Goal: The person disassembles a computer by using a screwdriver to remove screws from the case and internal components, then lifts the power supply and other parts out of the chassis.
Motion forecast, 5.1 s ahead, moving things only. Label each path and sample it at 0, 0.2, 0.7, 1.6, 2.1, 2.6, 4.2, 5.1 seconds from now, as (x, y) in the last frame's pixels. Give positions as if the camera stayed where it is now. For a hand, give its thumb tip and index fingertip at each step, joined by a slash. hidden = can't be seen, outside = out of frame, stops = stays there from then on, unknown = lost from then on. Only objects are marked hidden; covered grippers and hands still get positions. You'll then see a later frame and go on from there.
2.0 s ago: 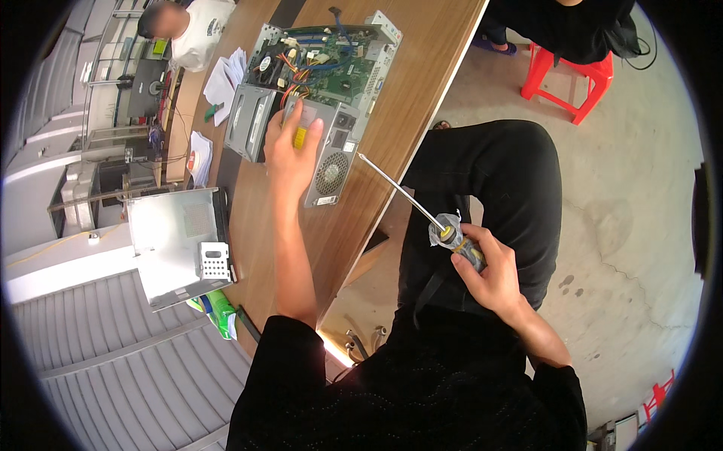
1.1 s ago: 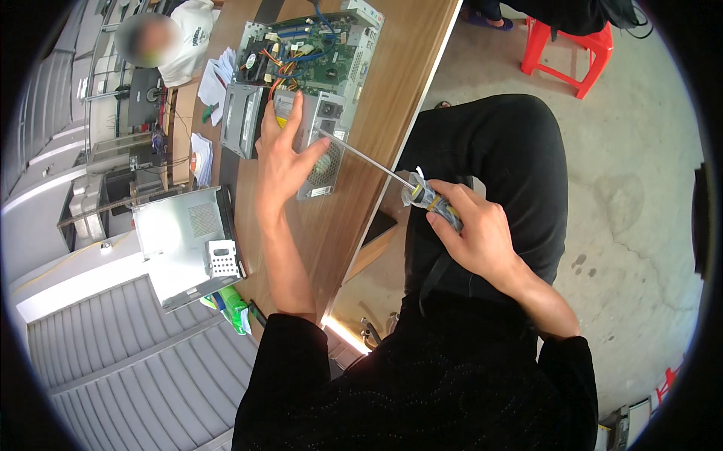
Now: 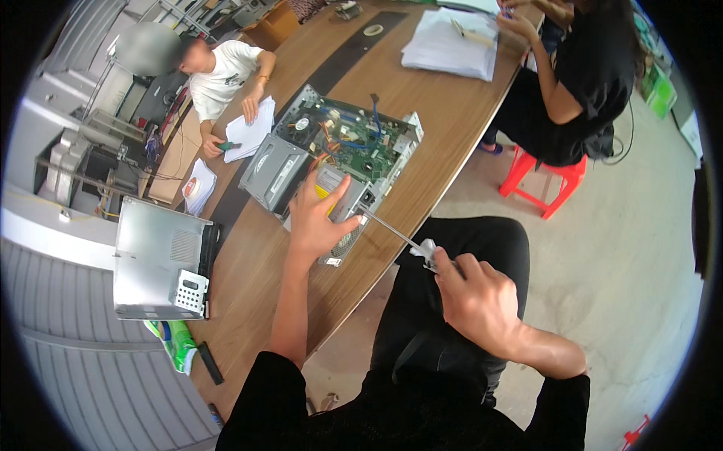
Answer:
screwdriver with plastic-wrapped yellow and gray handle: (420, 248) (433, 256) (437, 256) (434, 253) (433, 254) (434, 253) (434, 255) (439, 248)
small silver screw: (360, 205) (363, 204) (368, 203) (372, 203) (369, 203) (377, 200) (375, 202) (383, 196)
left hand: (357, 221)/(350, 177) (361, 220)/(353, 177) (402, 251)/(415, 239) (409, 236)/(420, 227) (405, 235)/(419, 227) (407, 236)/(421, 228) (410, 232)/(421, 229) (411, 232)/(423, 223)
right hand: (455, 283)/(444, 254) (457, 266)/(450, 257) (467, 264)/(447, 266) (478, 300)/(487, 275) (491, 287)/(479, 275) (499, 278)/(467, 305) (462, 295)/(472, 278) (499, 270)/(469, 286)

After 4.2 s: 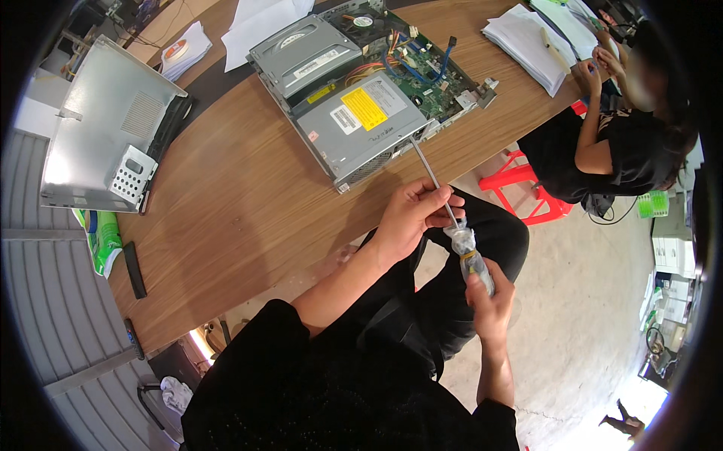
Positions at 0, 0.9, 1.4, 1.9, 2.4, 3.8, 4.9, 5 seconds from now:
screwdriver with plastic-wrapped yellow and gray handle: (454, 222) (460, 217) (454, 222) (453, 223) (458, 217) (457, 216) (498, 218) (505, 211)
left hand: (441, 189)/(450, 190) (446, 190)/(459, 186) (441, 192)/(453, 188) (438, 189)/(447, 187) (441, 190)/(453, 186) (439, 184)/(455, 183) (311, 191)/(296, 164) (329, 186)/(304, 148)
right hand: (470, 275)/(476, 260) (505, 264)/(467, 266) (463, 284)/(489, 262) (480, 287)/(484, 263) (501, 266)/(466, 276) (493, 276)/(488, 262) (502, 271)/(497, 254) (504, 264)/(504, 247)

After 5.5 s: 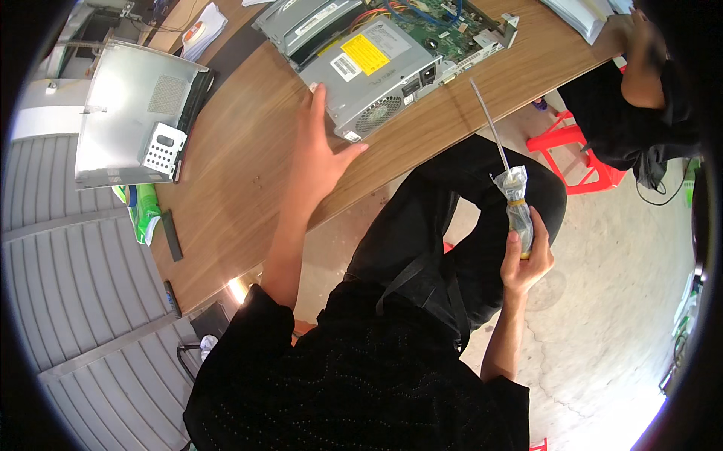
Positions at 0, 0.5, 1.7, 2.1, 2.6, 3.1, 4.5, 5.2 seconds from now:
screwdriver with plastic-wrapped yellow and gray handle: (507, 171) (486, 177) (427, 215) (425, 217) (421, 221) (460, 215) (432, 226) (423, 243)
small silver screw: hidden hidden (259, 178) (259, 178) (259, 178) (259, 178) (259, 178) (322, 165)
left hand: (361, 144)/(323, 86) (361, 139)/(323, 88) (409, 199)/(423, 196) (407, 195)/(424, 194) (405, 198)/(418, 200) (446, 193)/(460, 195) (248, 192)/(244, 185) (316, 172)/(320, 169)
right hand: (517, 230)/(532, 209) (505, 233)/(520, 211) (449, 261)/(459, 235) (460, 252)/(452, 240) (433, 269)/(448, 241) (464, 266)/(480, 239) (447, 265)/(455, 242) (439, 284)/(448, 259)

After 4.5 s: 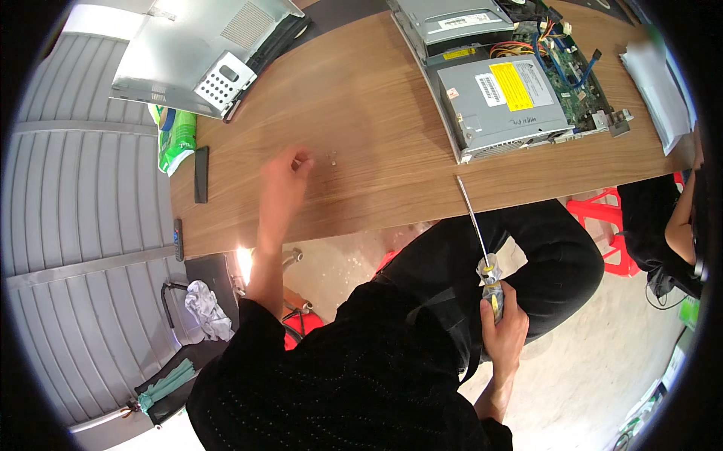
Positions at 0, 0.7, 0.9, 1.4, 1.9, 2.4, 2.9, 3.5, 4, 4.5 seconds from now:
screwdriver with plastic-wrapped yellow and gray handle: (486, 259) (475, 274) (473, 274) (471, 272) (468, 270) (514, 276) (525, 251) (528, 242) stops
small silver screw: (332, 154) (418, 169) (448, 175) (448, 180) (452, 179) (522, 182) (518, 154) (515, 147) stops
left hand: (316, 160)/(313, 151) (406, 171)/(409, 168) (435, 170)/(442, 171) (437, 177)/(446, 179) (443, 177)/(450, 182) (520, 190)/(527, 186) (522, 222)/(526, 191) (519, 226)/(525, 196) (520, 232)/(531, 220) (535, 223)/(531, 228)
right hand: (487, 300)/(500, 281) (476, 316)/(491, 296) (474, 321)/(489, 301) (473, 316)/(488, 297) (471, 316)/(485, 297) (506, 323)/(515, 307) (521, 296)/(531, 281) (522, 288)/(532, 274) (531, 283)/(536, 271) (524, 310)/(552, 300)

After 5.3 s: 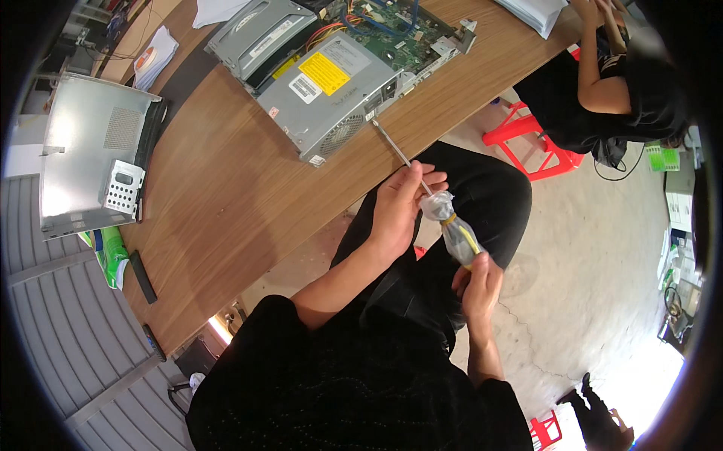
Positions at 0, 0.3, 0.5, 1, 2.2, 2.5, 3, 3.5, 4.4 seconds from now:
screwdriver with plastic-wrapped yellow and gray handle: (430, 195) (435, 197) (431, 195) (437, 201) (436, 196) (436, 197) (431, 197) (452, 214) (540, 1)
left hand: (419, 167)/(429, 169) (424, 174)/(434, 171) (419, 172)/(431, 170) (421, 178)/(432, 174) (418, 175)/(431, 174) (423, 178)/(433, 178) (417, 179)/(426, 179) (220, 216)/(215, 210) (283, 209)/(279, 205)
right hand: (478, 250)/(462, 253) (494, 257)/(479, 235) (484, 255)/(468, 249) (475, 250)/(456, 262) (472, 244)/(463, 241) (454, 248)/(475, 225) (454, 247)/(453, 238) (473, 267)/(483, 245) (498, 39)/(498, 16)

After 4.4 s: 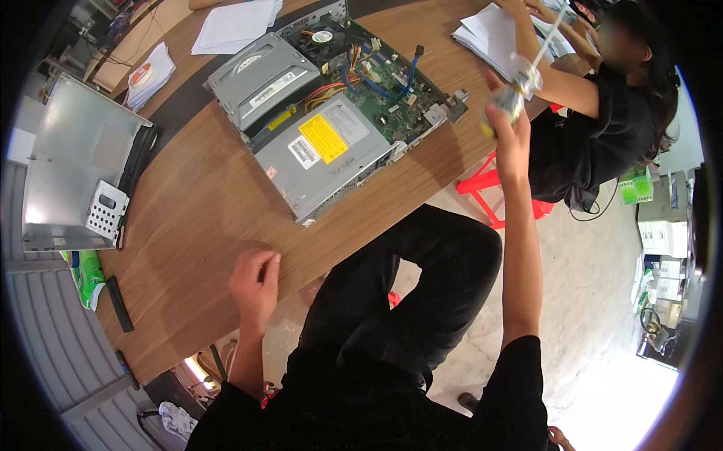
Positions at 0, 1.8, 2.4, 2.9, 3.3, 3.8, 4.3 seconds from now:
screwdriver with plastic-wrapped yellow and gray handle: (531, 70) (554, 233) (554, 233) (550, 236) (550, 236) (542, 246) (400, 352)
open desktop computer chassis: (331, 108) (318, 196) (314, 200) (310, 204) (310, 204) (322, 193) (322, 193)
left hand: (271, 260)/(267, 256) (199, 265)/(199, 257) (194, 265)/(196, 257) (206, 264)/(193, 251) (201, 265)/(198, 252) (243, 327)/(235, 310) (298, 327)/(297, 318)
right hand: (487, 108)/(489, 82) (515, 247)/(518, 242) (513, 246)/(520, 239) (513, 247)/(516, 241) (513, 247)/(518, 240) (510, 288)/(533, 265) (437, 373)/(438, 339)

